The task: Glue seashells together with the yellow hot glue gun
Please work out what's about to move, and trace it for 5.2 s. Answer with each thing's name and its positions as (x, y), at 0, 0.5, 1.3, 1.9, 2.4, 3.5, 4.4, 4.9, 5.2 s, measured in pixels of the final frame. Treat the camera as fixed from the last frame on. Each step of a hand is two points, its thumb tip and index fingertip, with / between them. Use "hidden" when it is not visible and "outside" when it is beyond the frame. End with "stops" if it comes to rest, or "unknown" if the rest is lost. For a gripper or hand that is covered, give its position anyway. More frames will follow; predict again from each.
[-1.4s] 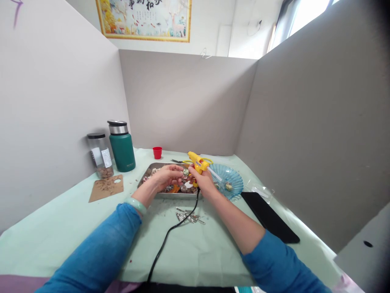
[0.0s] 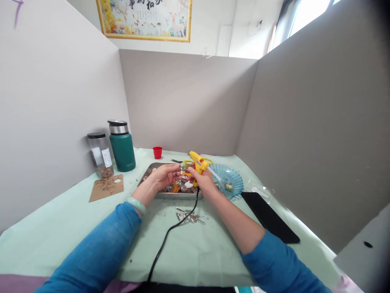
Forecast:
green round seashell: (183, 168) (182, 166) (181, 165) (204, 176) (224, 185) stops

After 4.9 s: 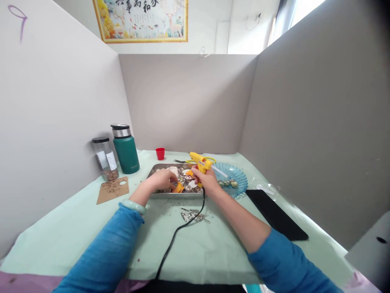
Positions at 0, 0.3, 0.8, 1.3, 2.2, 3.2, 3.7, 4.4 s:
left hand: (174, 187)/(178, 184) (175, 174)/(177, 170) (174, 169)/(176, 164) (176, 172)/(176, 164) (173, 170)/(176, 167) (165, 181)/(169, 180) (171, 173)/(172, 173) (170, 175)/(172, 177)

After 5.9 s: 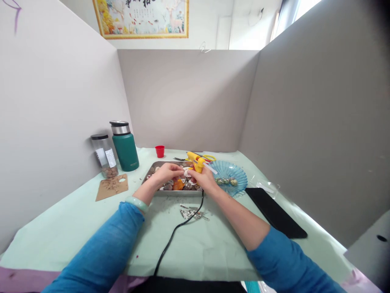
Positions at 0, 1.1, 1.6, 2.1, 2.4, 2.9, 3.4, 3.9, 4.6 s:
white speckled seashell: (186, 171) (187, 171) (187, 171) (188, 170) (187, 171) (187, 172) (186, 172) (182, 167) (175, 163)
left hand: (186, 173)/(184, 174) (185, 176)/(184, 175) (183, 174)/(185, 171) (190, 173)/(186, 173) (189, 172)/(185, 174) (189, 172)/(185, 170) (188, 171)/(185, 170) (183, 167)/(179, 166) (176, 164)/(175, 162)

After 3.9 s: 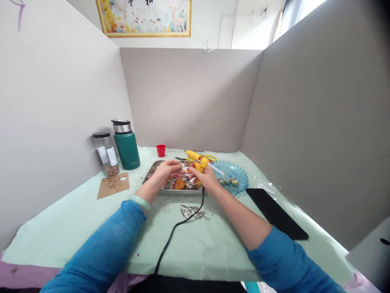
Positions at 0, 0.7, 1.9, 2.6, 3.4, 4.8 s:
white speckled seashell: (183, 167) (176, 163) stops
left hand: (184, 166)/(180, 165) (178, 164)/(176, 161) (178, 163)/(173, 160) stops
right hand: (189, 168)/(190, 166) (191, 165)/(190, 169) (188, 170)/(186, 177) stops

